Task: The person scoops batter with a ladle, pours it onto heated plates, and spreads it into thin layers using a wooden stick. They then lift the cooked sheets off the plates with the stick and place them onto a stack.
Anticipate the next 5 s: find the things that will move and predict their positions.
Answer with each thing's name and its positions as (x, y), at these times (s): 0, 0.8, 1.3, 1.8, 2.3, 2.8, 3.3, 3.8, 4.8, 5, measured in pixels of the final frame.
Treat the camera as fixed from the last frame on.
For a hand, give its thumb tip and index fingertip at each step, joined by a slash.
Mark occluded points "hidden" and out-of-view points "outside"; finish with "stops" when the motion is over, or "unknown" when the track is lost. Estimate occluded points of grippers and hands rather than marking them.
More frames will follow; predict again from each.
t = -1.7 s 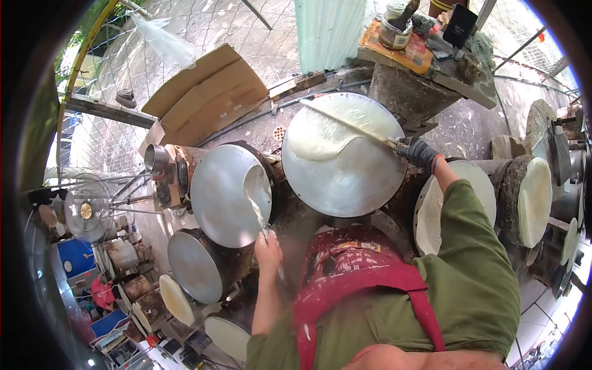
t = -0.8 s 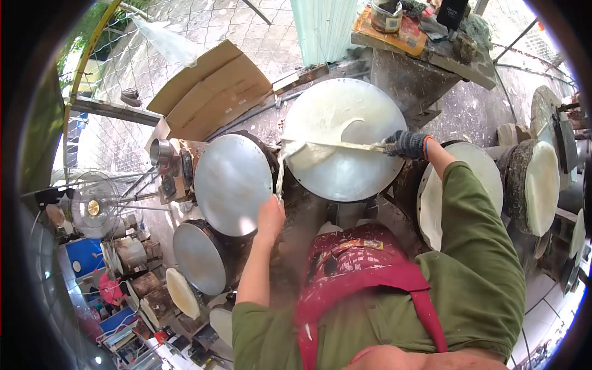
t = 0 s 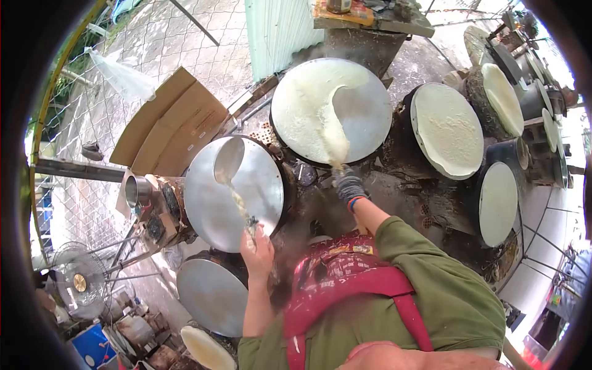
metal ladle: (239, 201) (301, 212) (312, 189) (314, 188) (325, 130) (339, 116) (326, 123) (221, 171) (182, 254) (193, 271)
long wooden stick: (337, 162) (371, 153) (374, 101) (403, 125) (396, 125) (366, 144) (398, 136) (315, 142) (227, 189) (229, 185)
left hand: (260, 229)/(264, 228) (327, 236)/(331, 234) (335, 212)/(340, 215) (338, 212)/(343, 216) (337, 151)/(341, 158) (343, 123)/(346, 130) (312, 143)/(318, 142) (228, 177)/(237, 180) (203, 269)/(207, 270) (216, 282)/(219, 282)
right hand: (334, 170)/(338, 167) (394, 164)/(397, 163) (397, 124)/(401, 125) (407, 141)/(404, 140) (410, 136)/(407, 143) (382, 175)/(379, 176) (399, 151)/(395, 154) (344, 169)/(341, 155) (252, 190)/(256, 193) (252, 184)/(258, 187)

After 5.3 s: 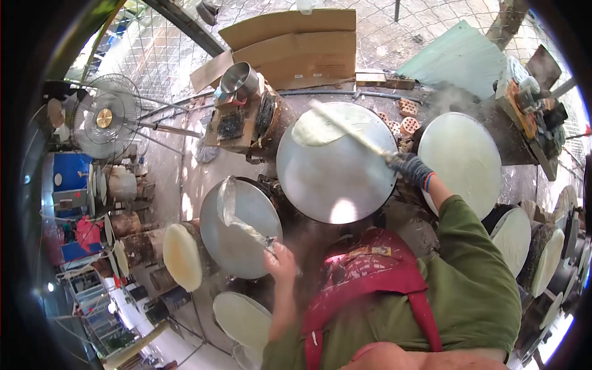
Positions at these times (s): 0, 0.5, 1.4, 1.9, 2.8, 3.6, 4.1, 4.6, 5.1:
metal ladle: (244, 228) (266, 232) (275, 205) (308, 243) (257, 265) (299, 271) (294, 279) (293, 270) (297, 272)
long wooden stick: (361, 139) (342, 168) (353, 161) (362, 200) (324, 222) (370, 202) (358, 120) (392, 183) (386, 181)
left hand: (277, 245)/(277, 241) (290, 255)/(291, 256) (288, 225)/(284, 229) (311, 268)/(305, 269) (272, 288)/(274, 286) (316, 293)/(319, 291) (315, 300)/(317, 301) (309, 294)/(314, 293) (315, 292)/(318, 291)
right hand: (387, 164)/(388, 166) (380, 175)/(379, 173) (395, 155)/(391, 150) (403, 201)/(396, 196) (345, 237)/(350, 235) (396, 218)/(400, 215) (368, 138)/(376, 131) (407, 206)/(403, 209) (404, 202)/(402, 203)

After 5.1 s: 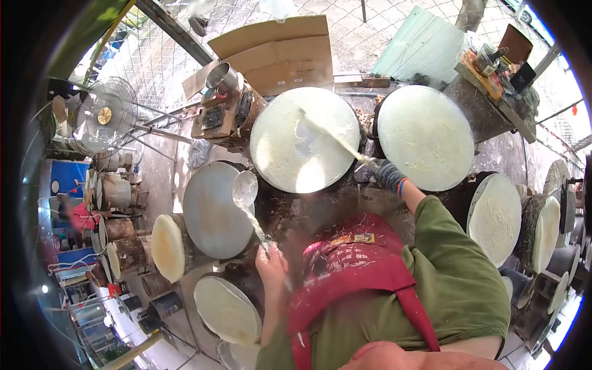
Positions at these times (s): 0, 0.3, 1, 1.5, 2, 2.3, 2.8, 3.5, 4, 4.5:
metal ladle: (255, 222) (265, 223) (285, 176) (256, 192) (349, 208) (437, 220) (432, 190) (474, 233) (457, 278) outside
long wooden stick: (346, 146) (342, 142) (338, 190) (336, 206) (456, 228) (492, 195) (515, 175) (564, 275) (545, 271) (464, 278)
thin round cooked sheet: (495, 218) (495, 218) (495, 218) (495, 218) (495, 218) (495, 218) (503, 230) (564, 227) (547, 235) (547, 235)
left hand: (274, 245)/(277, 245) (283, 244)/(288, 246) (291, 182)/(297, 187) (249, 209)/(251, 210) (327, 216)/(342, 224) (414, 237)/(428, 247) (415, 205)/(428, 213) (462, 245)/(470, 252) (443, 296)/(452, 297) outside
right hand: (366, 164)/(366, 168) (367, 159)/(366, 159) (351, 213)/(351, 209) (336, 216)/(333, 216) (446, 258)/(452, 257) (483, 217)/(495, 215) (514, 204)/(514, 200) (567, 264)/(566, 266) (544, 264)/(541, 268) (456, 284)/(464, 276)

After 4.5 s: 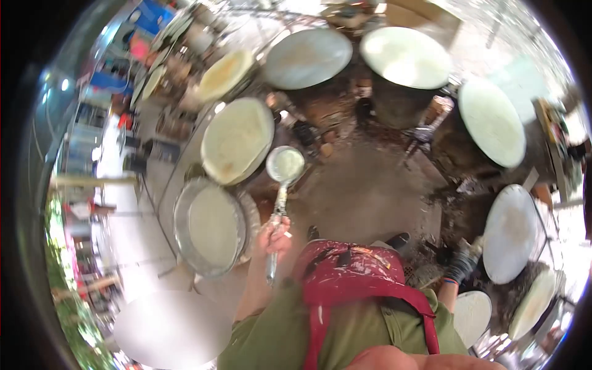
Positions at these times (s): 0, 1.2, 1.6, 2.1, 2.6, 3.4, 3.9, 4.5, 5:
metal ladle: (281, 199) (224, 252) (160, 268) (154, 233) (170, 221) (165, 186) (173, 143) (189, 116) (218, 123)
long wooden stick: (475, 245) (262, 254) (229, 234) (268, 150) (246, 98) (174, 50) (201, 86) (206, 97) (252, 100)
thin round cooked sheet: (237, 140) (237, 140) (237, 140) (237, 140) (242, 143) (217, 71) (211, 65) (225, 76) (225, 76)
left hand: (270, 219)/(284, 221) (226, 262)/(230, 261) (169, 283)/(170, 280) (160, 244)/(166, 242) (170, 231)/(175, 222) (165, 197)/(171, 188) (171, 151)/(180, 143) (189, 122)/(199, 118) (223, 136)/(216, 137)
right hand: (466, 247)/(476, 245) (287, 269)/(290, 262) (262, 256)/(258, 244) (270, 169)/(275, 162) (252, 114)/(256, 101) (183, 53)/(179, 50) (207, 73)/(203, 74) (214, 88)/(209, 87) (263, 104)/(268, 99)

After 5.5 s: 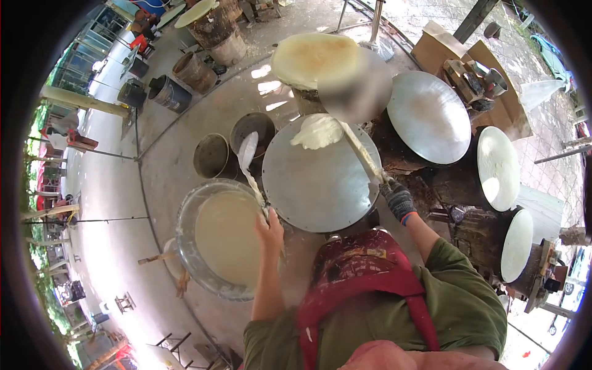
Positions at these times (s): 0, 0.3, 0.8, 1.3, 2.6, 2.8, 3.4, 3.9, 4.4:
metal ladle: (254, 185) (238, 229) (248, 250) (270, 255) (278, 219) (289, 234) (249, 288) (262, 313) (304, 299)
long wooden stick: (367, 162) (353, 157) (333, 157) (327, 173) (327, 151) (331, 180) (305, 231) (335, 231) (378, 204)
left hand: (271, 212)/(267, 210) (265, 242)/(267, 236) (274, 263)/(272, 261) (293, 266)/(295, 267) (294, 241)/(287, 246) (305, 260)/(298, 264) (275, 301)/(275, 298) (282, 319)/(284, 319) (326, 306)/(330, 307)
right hand: (375, 188)/(375, 183) (371, 182)/(371, 179) (361, 172)/(359, 175) (357, 167)/(356, 170) (361, 151)/(352, 149) (376, 163)/(364, 167) (316, 239)/(314, 237) (353, 237)/(353, 232) (390, 209)/(392, 203)

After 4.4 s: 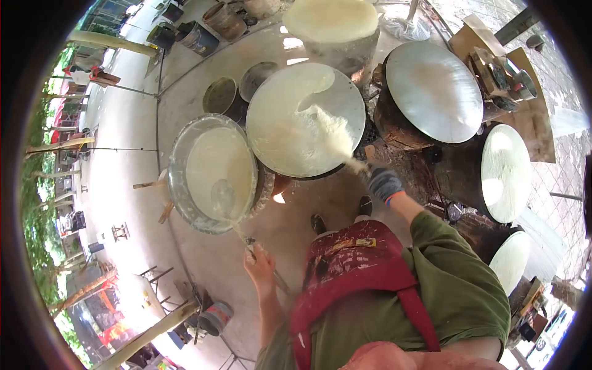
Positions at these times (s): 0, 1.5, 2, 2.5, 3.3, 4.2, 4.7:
metal ladle: (238, 229) (263, 192) (289, 121) (280, 152) (222, 185) (209, 249) (153, 239)
long wooden stick: (350, 160) (356, 127) (358, 148) (322, 165) (284, 196) (256, 268) (300, 240)
left hand: (257, 244)/(262, 248) (276, 206)/(283, 211) (293, 131)/(295, 138) (274, 167)/(279, 167) (217, 198)/(215, 200) (206, 262)/(212, 265) (157, 244)/(164, 244)
right hand: (361, 168)/(367, 164) (381, 139)/(380, 147) (369, 177)/(367, 175) (346, 185)/(343, 187) (298, 237)/(302, 230) (279, 300)/(281, 291) (314, 282)/(321, 270)

